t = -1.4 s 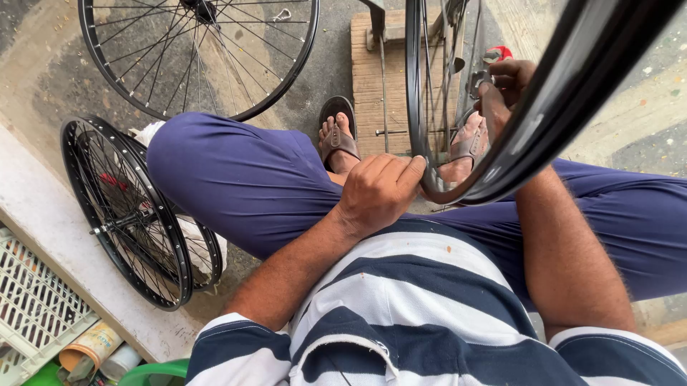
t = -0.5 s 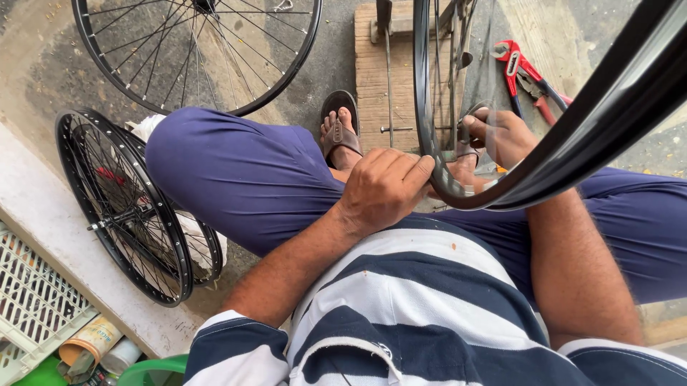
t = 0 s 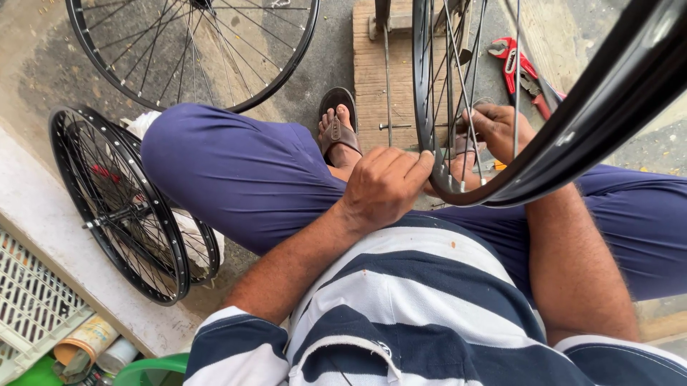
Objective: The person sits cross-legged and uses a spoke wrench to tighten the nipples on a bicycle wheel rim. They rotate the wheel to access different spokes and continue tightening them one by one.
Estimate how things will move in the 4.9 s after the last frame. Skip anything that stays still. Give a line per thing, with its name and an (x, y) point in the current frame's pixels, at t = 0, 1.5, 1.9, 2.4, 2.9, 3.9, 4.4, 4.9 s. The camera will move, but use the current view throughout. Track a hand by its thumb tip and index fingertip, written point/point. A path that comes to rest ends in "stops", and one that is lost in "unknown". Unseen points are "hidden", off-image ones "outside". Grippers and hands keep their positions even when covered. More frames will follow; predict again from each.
black spoked bicycle wheel: (515, 80) (532, 53) (539, 45) (528, 52) (540, 47) (565, 35) (517, 62) (537, 38)
round metal spoke wrench: (463, 124) (449, 122) (455, 114) (458, 125) (459, 101) (459, 107) (460, 154) (466, 142)
left hand: (425, 171)/(428, 152) (486, 82)/(466, 49) (483, 83)/(458, 59) (481, 94)/(453, 75) (452, 72)/(457, 64) (467, 105)/(457, 66) (445, 157)/(488, 123) (466, 160)/(487, 133)
right hand: (468, 111)/(456, 123) (458, 122)/(450, 102) (445, 116)/(449, 82) (448, 134)/(452, 110) (468, 101)/(467, 81) (470, 113)/(463, 95) (469, 186)/(486, 178) (481, 167)/(491, 166)

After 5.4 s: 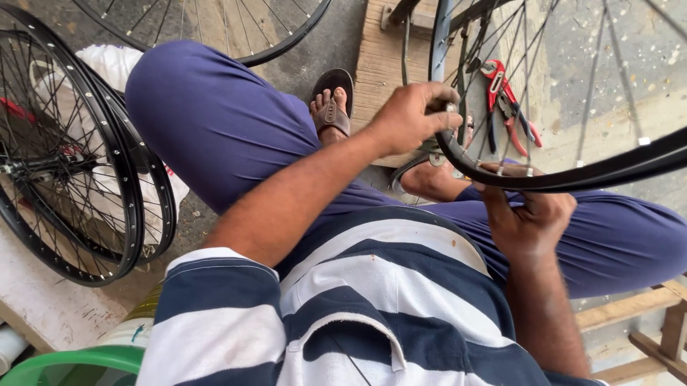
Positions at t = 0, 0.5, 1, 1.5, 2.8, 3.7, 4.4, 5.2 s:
black spoked bicycle wheel: (553, 75) (549, 78) (549, 73) (549, 75) (542, 77) (542, 79) (543, 83) (581, 45)
round metal spoke wrench: (452, 113) (460, 131) (459, 131) (455, 122) (458, 127) (482, 124) (461, 131) (520, 161)
left hand: (458, 117)/(455, 97) (459, 135)/(475, 115) (462, 144)/(472, 125) (464, 139)/(451, 111) (477, 103)/(466, 59) (462, 88)/(456, 41) (462, 88)/(458, 42) (510, 101)/(488, 103)
right hand: (488, 172)/(489, 163) (492, 174)/(507, 170) (489, 181)/(505, 170) (467, 131)/(465, 114) (463, 125)/(455, 112) (483, 117)/(487, 108) (465, 136)/(462, 118) (537, 158)/(519, 132)

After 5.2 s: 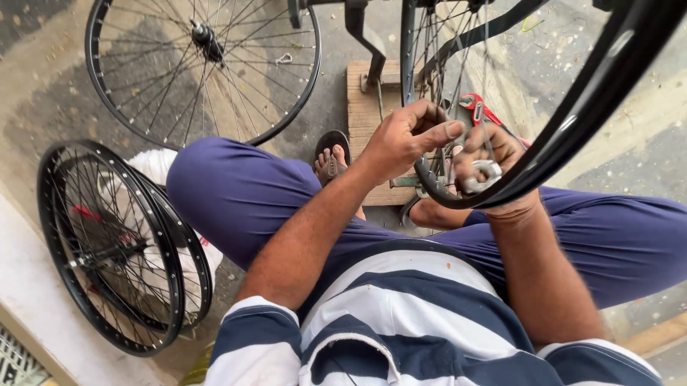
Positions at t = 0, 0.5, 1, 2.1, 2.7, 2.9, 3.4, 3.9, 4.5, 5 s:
black spoked bicycle wheel: (505, 70) (492, 92) (488, 108) (483, 129) (479, 131) (481, 130) (482, 129) (485, 123) (483, 129) (482, 129)
round metal spoke wrench: (482, 176) (439, 184) (437, 180) (459, 118) (453, 140) (451, 145) (441, 173) (437, 168) stops
left hand: (457, 128)/(446, 130) (439, 130)/(430, 118) (437, 124)/(426, 104) (420, 207)/(418, 187) (416, 203)/(418, 186) (426, 211)/(423, 191) (429, 214)/(427, 194) (461, 223)/(455, 199) (421, 205)/(419, 184) (426, 203)/(419, 187)
right hand: (495, 171)/(475, 150) (458, 191)/(437, 170) (438, 185)/(427, 169) (465, 113)/(467, 108) (464, 141)/(461, 137) (457, 143)/(452, 138) (441, 175)/(440, 165) (440, 171)/(440, 166) stops

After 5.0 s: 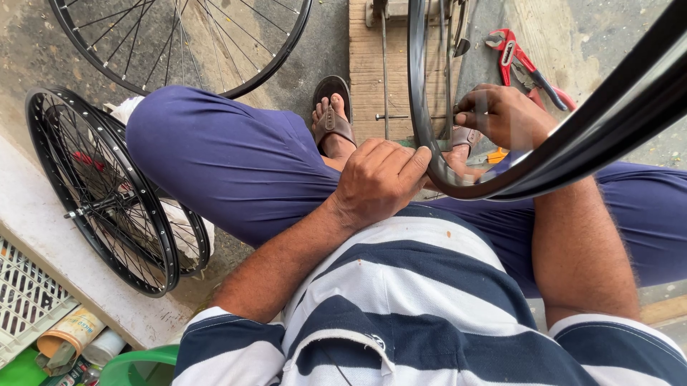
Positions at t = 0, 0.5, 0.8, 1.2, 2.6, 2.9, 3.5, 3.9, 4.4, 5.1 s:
black spoked bicycle wheel: (515, 75) (512, 77) (518, 74) (515, 52) (510, 32) (534, 25) (557, 13) (550, 19) (545, 23) (530, 31)
round metal spoke wrench: (456, 116) (455, 117) (462, 115) (466, 93) (443, 142) (457, 126) (451, 118) (461, 100) (459, 104) (461, 154)
left hand: (432, 170)/(425, 150) (427, 163)/(422, 148) (446, 191)/(436, 166) (434, 65)/(420, 55) (434, 144)/(463, 123) (471, 147)/(459, 126) (446, 52)/(443, 45) (458, 73)/(458, 54) (470, 122)/(467, 96) (443, 164)/(494, 129)
right hand: (459, 118)/(461, 114) (457, 122)/(461, 117) (462, 119)/(463, 110) (475, 95)/(466, 82) (459, 169)/(462, 164) (475, 173)/(475, 155) (469, 121)/(468, 95) (461, 100)/(460, 78) (466, 137)/(475, 115) (487, 171)/(489, 163)

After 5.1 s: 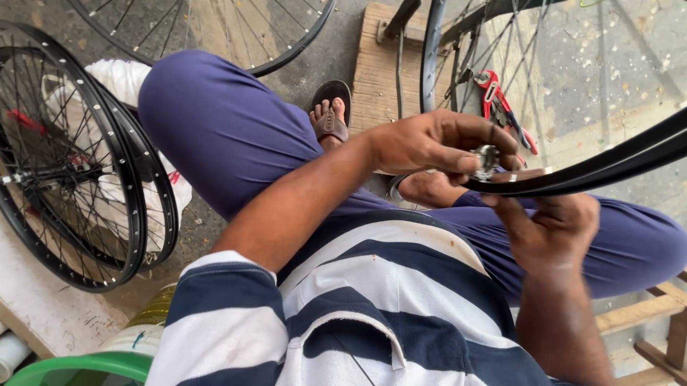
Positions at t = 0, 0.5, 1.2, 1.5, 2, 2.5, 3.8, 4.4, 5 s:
black spoked bicycle wheel: (547, 77) (550, 80) (539, 82) (536, 84) (539, 87) (535, 87) (531, 91) (527, 92) (523, 91)
round metal spoke wrench: (485, 162) (448, 95) (456, 133) (458, 134) (454, 126) (453, 130) (451, 124) (448, 129) (452, 132)
left hand: (474, 166)/(511, 147) (454, 106)/(453, 94) (458, 146)/(471, 119) (458, 143)/(473, 123) (464, 132)/(457, 127) (439, 127)/(461, 113) (454, 129)/(451, 127) (443, 127)/(446, 110) (448, 135)/(462, 121)
right hand: (494, 185)/(497, 178) (484, 181)/(495, 177) (491, 171)/(509, 169) (493, 172)/(511, 166) (469, 172)/(484, 169) (473, 172)/(486, 171) (472, 175)/(484, 166) (471, 174)/(486, 168) (481, 174)/(497, 168)

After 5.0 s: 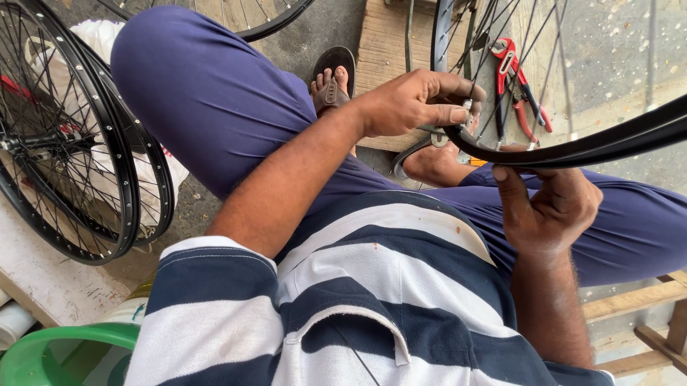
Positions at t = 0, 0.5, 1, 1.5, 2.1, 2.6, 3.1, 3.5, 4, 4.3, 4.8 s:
black spoked bicycle wheel: (553, 66) (569, 58) (574, 53) (569, 57) (566, 56) (569, 55) (563, 58) (560, 59) (562, 60) (564, 45) (561, 55)
round metal spoke wrench: (467, 112) (469, 109) (468, 112) (471, 100) (465, 101) (474, 100) (470, 107) (474, 113) (471, 101) (475, 103) (469, 108)
left hand: (463, 115)/(478, 99) (485, 115)/(469, 86) (493, 62)/(475, 24) (484, 73)/(491, 52) (476, 125)/(467, 97) (502, 73)/(485, 15) (499, 82)/(485, 25) (503, 88)/(492, 37) (495, 80)/(483, 26) (507, 79)/(493, 17) (478, 64)/(468, 8)
right hand: (498, 159)/(515, 152) (500, 159)/(502, 151) (473, 123)/(480, 107) (469, 102)/(473, 82) (490, 110)/(488, 98) (482, 78)/(479, 68) (479, 98)/(480, 87) (485, 114)/(478, 87) (491, 67)/(471, 69) (478, 112)/(483, 99) (474, 112)/(469, 94)

